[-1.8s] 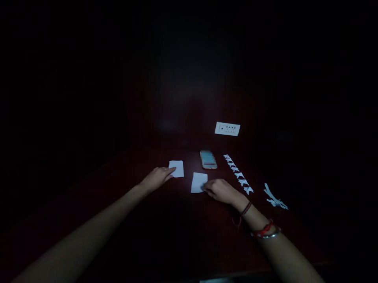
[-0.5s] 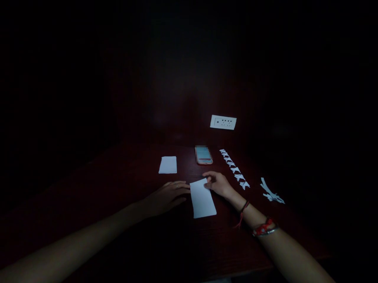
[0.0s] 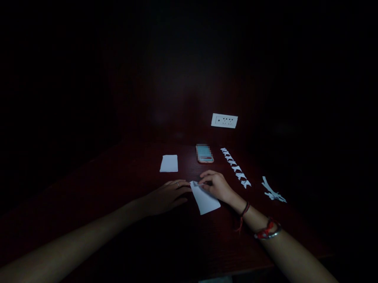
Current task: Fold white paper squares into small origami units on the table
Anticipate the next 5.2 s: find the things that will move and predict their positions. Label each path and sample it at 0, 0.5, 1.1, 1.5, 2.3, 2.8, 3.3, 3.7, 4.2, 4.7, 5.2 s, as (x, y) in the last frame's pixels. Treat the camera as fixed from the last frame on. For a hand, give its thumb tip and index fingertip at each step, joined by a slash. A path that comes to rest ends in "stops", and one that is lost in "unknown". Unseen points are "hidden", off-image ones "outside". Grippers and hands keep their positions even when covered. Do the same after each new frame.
right hand: (203, 186)/(198, 185) (201, 197)/(194, 192) (200, 197)/(195, 194) (200, 197)/(195, 196) (201, 193)/(194, 189) (208, 183)/(204, 173) (206, 183)/(201, 178) (202, 193)/(195, 193) (203, 195)/(196, 194) (203, 194)/(194, 195) (205, 193)/(195, 195)

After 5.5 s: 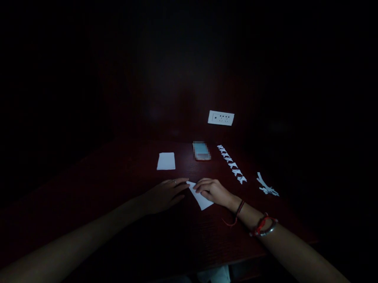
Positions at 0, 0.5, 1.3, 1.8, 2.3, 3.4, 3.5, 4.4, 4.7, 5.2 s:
white paper sheet: (201, 197) (200, 196) (201, 196) (200, 197) (199, 194) (200, 198) (200, 198) (193, 190) (193, 193) (193, 195)
left hand: (183, 196)/(192, 186) (179, 196)/(189, 186) (178, 197)/(190, 188) (179, 196)/(191, 187) (177, 196)/(188, 188) (189, 213)/(198, 200) (190, 218)/(198, 198) (186, 197)/(189, 189) (184, 198)/(192, 189) (186, 199)/(195, 189)
right hand: (201, 192)/(195, 195) (199, 193)/(193, 195) (202, 189)/(194, 186) (201, 190)/(191, 187) (211, 192)/(209, 192) (204, 192)/(204, 183) (205, 192)/(205, 186) (203, 186)/(200, 181) (208, 189)/(202, 188) (207, 195)/(199, 196)

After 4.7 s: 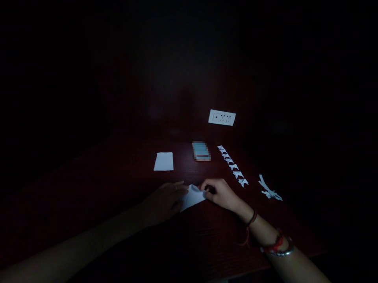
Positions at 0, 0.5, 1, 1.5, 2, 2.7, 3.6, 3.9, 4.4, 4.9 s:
left hand: (183, 203)/(191, 193) (185, 203)/(195, 192) (184, 199)/(190, 196) (181, 201)/(187, 200) (183, 193)/(185, 197) (179, 188)/(181, 191) (187, 197)/(188, 197) (186, 197)/(185, 199) (184, 201)/(179, 205) (184, 203)/(177, 202)
right hand: (209, 193)/(202, 192) (208, 199)/(199, 200) (206, 191)/(200, 183) (204, 202)/(202, 203) (202, 198)/(199, 199) (208, 196)/(199, 195) (207, 197)/(205, 198) (206, 197)/(203, 198) (204, 202)/(207, 203) (204, 203)/(208, 203)

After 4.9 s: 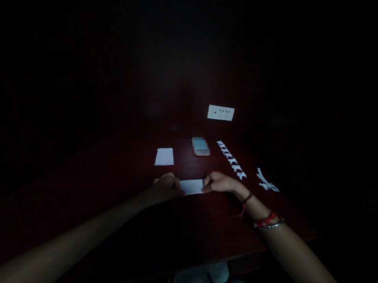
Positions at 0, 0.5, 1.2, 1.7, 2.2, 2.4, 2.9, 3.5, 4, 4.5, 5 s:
white paper sheet: (191, 186) (192, 186) (190, 183) (189, 179) (190, 179) (192, 181) (188, 177) (191, 178) (187, 182) (193, 186) (193, 182)
left hand: (184, 192)/(178, 192) (183, 192)/(180, 191) (184, 190)/(185, 193) (186, 179)/(187, 182) (190, 178)/(189, 183) (187, 179)/(187, 184) (174, 174)/(174, 179) (185, 179)/(184, 182) (176, 180)/(181, 179) (184, 197)/(197, 197) (184, 190)/(195, 190)
right hand: (204, 193)/(207, 193) (203, 191)/(211, 191) (198, 191)/(198, 190) (195, 181)/(196, 182) (195, 181)/(193, 183) (197, 182)/(198, 184) (209, 177)/(210, 179) (200, 178)/(198, 180) (198, 192)/(197, 190) (202, 184)/(201, 176) (204, 179)/(201, 171)

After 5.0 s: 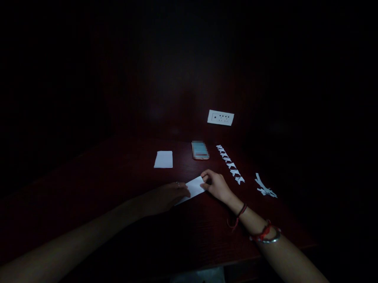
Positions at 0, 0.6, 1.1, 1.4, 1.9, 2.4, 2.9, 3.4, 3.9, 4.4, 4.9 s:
left hand: (183, 196)/(193, 196) (184, 194)/(193, 191) (178, 196)/(193, 189) (179, 197)/(193, 189) (179, 198)/(192, 191) (176, 196)/(190, 192) (178, 196)/(191, 192) (183, 196)/(193, 189) (182, 199)/(195, 195) (193, 203)/(206, 196) (188, 200)/(203, 194)
right hand: (203, 185)/(200, 178) (201, 193)/(193, 191) (204, 190)/(195, 183) (206, 188)/(200, 188) (205, 190)/(201, 191) (207, 195)/(200, 195) (207, 193)/(201, 191) (207, 186)/(203, 186) (204, 186)/(202, 185) (205, 188)/(202, 179) (207, 192)/(203, 189)

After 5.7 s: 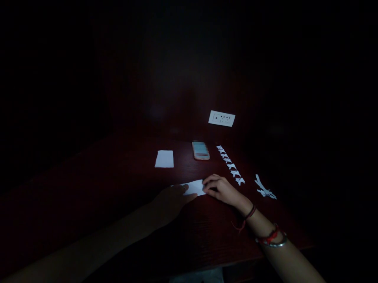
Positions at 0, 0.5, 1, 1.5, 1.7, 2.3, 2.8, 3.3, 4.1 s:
white paper sheet: (193, 189) (193, 188) (195, 186) (197, 186) (198, 184) (198, 185) (197, 181) (198, 189) (195, 191)
left hand: (185, 203)/(196, 197) (188, 198)/(192, 198) (188, 189)/(192, 189) (192, 185)/(192, 189) (190, 184)/(189, 187) (194, 185)/(193, 187) (178, 178)/(177, 180) (191, 201)/(196, 198) (190, 194)/(201, 192)
right hand: (207, 191)/(204, 193) (206, 197)/(202, 196) (201, 189)/(199, 189) (203, 187)/(203, 189) (211, 184)/(211, 186) (204, 185)/(202, 187) (212, 179)/(211, 182) (208, 188)/(204, 183) (205, 189)/(200, 191)

